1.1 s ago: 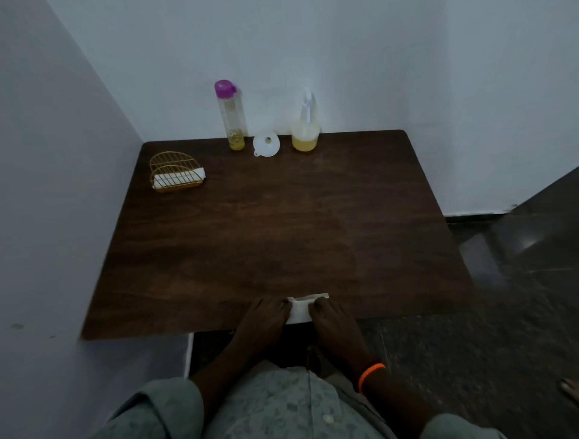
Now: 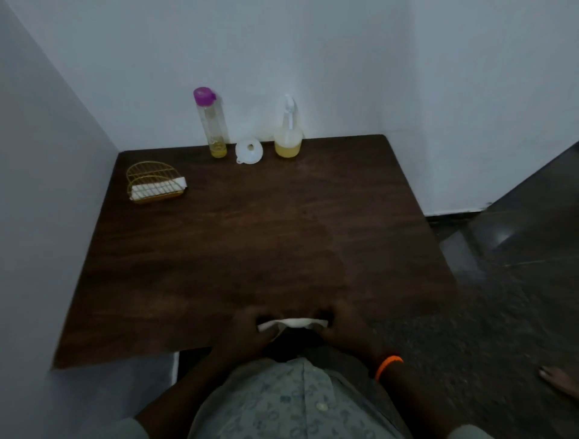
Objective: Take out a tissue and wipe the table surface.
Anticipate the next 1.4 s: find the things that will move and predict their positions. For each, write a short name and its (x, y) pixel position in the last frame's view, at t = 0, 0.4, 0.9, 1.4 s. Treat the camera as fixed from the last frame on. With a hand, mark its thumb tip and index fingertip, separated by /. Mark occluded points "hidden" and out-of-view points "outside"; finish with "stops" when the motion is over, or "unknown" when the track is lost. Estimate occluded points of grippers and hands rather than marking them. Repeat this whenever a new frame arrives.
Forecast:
folded white tissue: (293, 324) (327, 278) (421, 233) (436, 198)
left hand: (281, 322)/(283, 320) (313, 270)/(313, 272) (410, 217)/(407, 216) (427, 187)/(425, 188)
right hand: (310, 324)/(312, 320) (349, 282)/(349, 277) (438, 248)/(438, 242) (452, 208)/(448, 207)

